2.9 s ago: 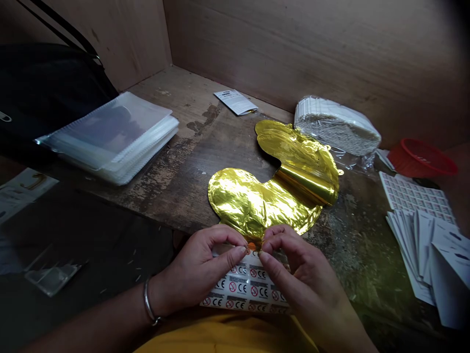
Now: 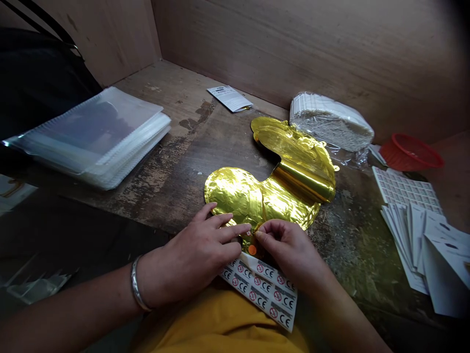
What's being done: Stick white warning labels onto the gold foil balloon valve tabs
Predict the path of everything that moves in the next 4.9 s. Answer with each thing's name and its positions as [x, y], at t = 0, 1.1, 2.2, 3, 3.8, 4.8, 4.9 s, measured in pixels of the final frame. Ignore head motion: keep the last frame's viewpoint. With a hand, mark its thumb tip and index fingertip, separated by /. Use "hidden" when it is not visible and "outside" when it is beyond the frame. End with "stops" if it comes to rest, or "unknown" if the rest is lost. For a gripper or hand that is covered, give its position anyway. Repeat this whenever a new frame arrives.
sheet of CE warning labels: [258, 289] [265, 286] [283, 288] [268, 275] [263, 262] [231, 307] [229, 308]
gold foil balloon: [257, 200] [257, 200] [261, 198] [297, 152] stops
left hand: [233, 255]/[233, 256] [233, 259]/[233, 264] [240, 273]/[237, 276] [237, 261]/[247, 266] [248, 250]/[249, 225] [258, 272]/[250, 279] [259, 273]/[250, 279]
right hand: [252, 232]/[257, 242] [279, 230]/[274, 226] [270, 218]/[274, 226] [312, 149]/[313, 155] [285, 247]/[283, 252] [275, 269]/[265, 262] [276, 272]/[266, 264]

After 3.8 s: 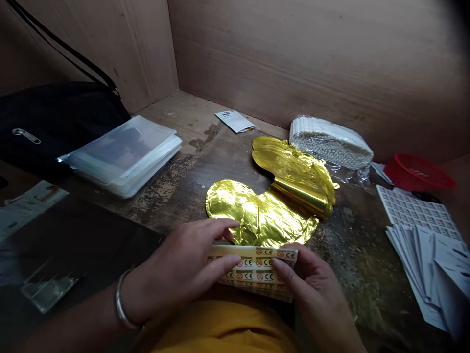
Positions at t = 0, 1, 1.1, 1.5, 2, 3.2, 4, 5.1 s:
sheet of CE warning labels: [253, 271] [221, 310] [220, 311] [223, 307] [227, 298] [223, 297] [240, 277] [240, 280]
small CE warning label: hidden hidden hidden hidden [251, 274] [262, 240] [244, 241] [244, 243]
left hand: [239, 257]/[242, 235] [248, 279]/[241, 287] [248, 280]/[241, 287] [238, 280]/[253, 263] [246, 277]/[246, 279] [224, 281]/[223, 282] [224, 265]/[225, 269] [230, 272]/[227, 274]
right hand: [274, 258]/[274, 263] [265, 279]/[255, 270] [266, 282]/[255, 273] [269, 281]/[263, 285] [258, 271]/[256, 274] [269, 237]/[269, 243] [249, 238]/[250, 249] [251, 242]/[264, 250]

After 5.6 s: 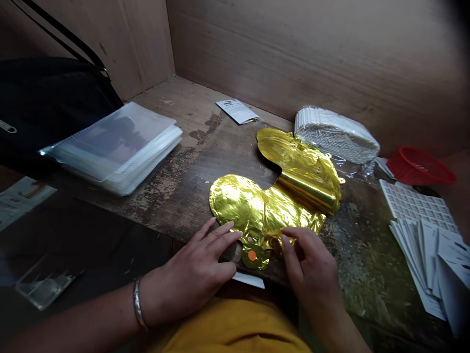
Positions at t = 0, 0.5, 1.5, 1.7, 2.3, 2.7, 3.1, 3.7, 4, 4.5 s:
sheet of CE warning labels: [247, 280] [245, 283] [253, 274] [254, 274] [258, 279] [264, 283] [273, 289] [266, 272] [260, 273] [261, 271]
gold foil balloon: [264, 210] [265, 209] [264, 208] [265, 207] [263, 207] [262, 206] [263, 203] [262, 203] [264, 208] [305, 164]
left hand: [227, 270]/[225, 275] [228, 276]/[224, 280] [236, 267]/[236, 268] [237, 268]/[234, 270] [240, 271]/[234, 276] [247, 272]/[241, 276] [259, 282]/[251, 282] [253, 269]/[250, 268] [246, 266]/[246, 267] [243, 266]/[246, 267]
right hand: [278, 241]/[278, 236] [249, 266]/[250, 249] [255, 247]/[257, 237] [262, 236]/[255, 239] [260, 222]/[270, 242] [264, 213]/[268, 229] [270, 214]/[266, 222] [276, 189]/[281, 209] [270, 239]/[258, 211] [327, 148]/[327, 152]

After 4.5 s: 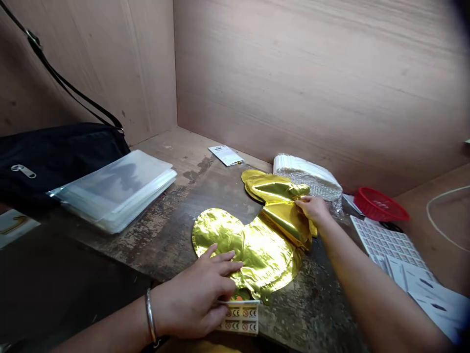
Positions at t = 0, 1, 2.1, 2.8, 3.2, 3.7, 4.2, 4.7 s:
sheet of CE warning labels: [239, 317] [227, 338] outside outside [199, 352] [198, 352] [215, 327] [214, 321]
small CE warning label: hidden hidden hidden [233, 300] [233, 300] [234, 301] [244, 276] [228, 279]
left hand: [222, 311]/[225, 312] [232, 312]/[228, 320] [222, 314]/[236, 301] [227, 301]/[228, 308] [226, 300]/[230, 304] [225, 308]/[234, 299] [211, 313]/[209, 321] [207, 316]/[208, 316]
right hand: [297, 190]/[298, 193] [238, 309]/[239, 314] [249, 304]/[248, 312] [251, 293]/[248, 299] [241, 299]/[243, 298] [244, 301]/[243, 309] [245, 271]/[248, 283] [230, 275]/[231, 286]

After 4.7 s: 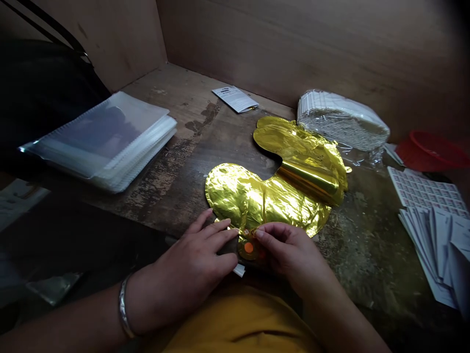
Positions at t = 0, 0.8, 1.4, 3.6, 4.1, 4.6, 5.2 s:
sheet of CE warning labels: [238, 270] [238, 269] [170, 241] hidden hidden [251, 268] [248, 277]
gold foil balloon: [262, 200] [262, 200] [262, 200] [278, 187] [297, 156] [318, 157] [318, 157]
left hand: [230, 265]/[231, 265] [230, 263]/[230, 265] [237, 270]/[232, 269] [243, 261]/[243, 263] [244, 253]/[256, 255] [251, 245]/[248, 249] [191, 260]/[186, 258]
right hand: [253, 230]/[253, 240] [251, 227]/[253, 239] [253, 232]/[262, 242] [305, 175]/[299, 191] [318, 142]/[322, 140] [310, 167]/[301, 163] [293, 252]/[289, 256]

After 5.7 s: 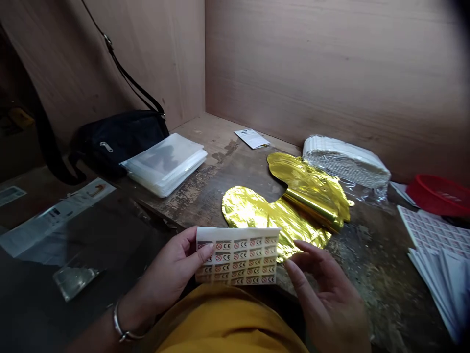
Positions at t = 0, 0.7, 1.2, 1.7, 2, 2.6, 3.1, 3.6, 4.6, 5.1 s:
sheet of CE warning labels: [237, 256] [254, 273] [251, 262] [254, 266] [252, 273] [256, 281] [252, 286] [239, 298] stops
left hand: [220, 243]/[223, 236] [226, 251]/[218, 219] [223, 258]/[224, 245] [224, 255]/[225, 256] [224, 253]/[219, 260] [255, 271]/[258, 269] [258, 272]/[261, 280] [260, 274]/[256, 280] stops
right hand: [287, 266]/[293, 245] [289, 273]/[286, 254] [289, 279]/[286, 266] [297, 278]/[298, 279] [287, 272]/[285, 269] [266, 273]/[267, 277] [273, 273]/[266, 269] [276, 279]/[266, 274] [276, 276]/[269, 277] [273, 278]/[262, 268]

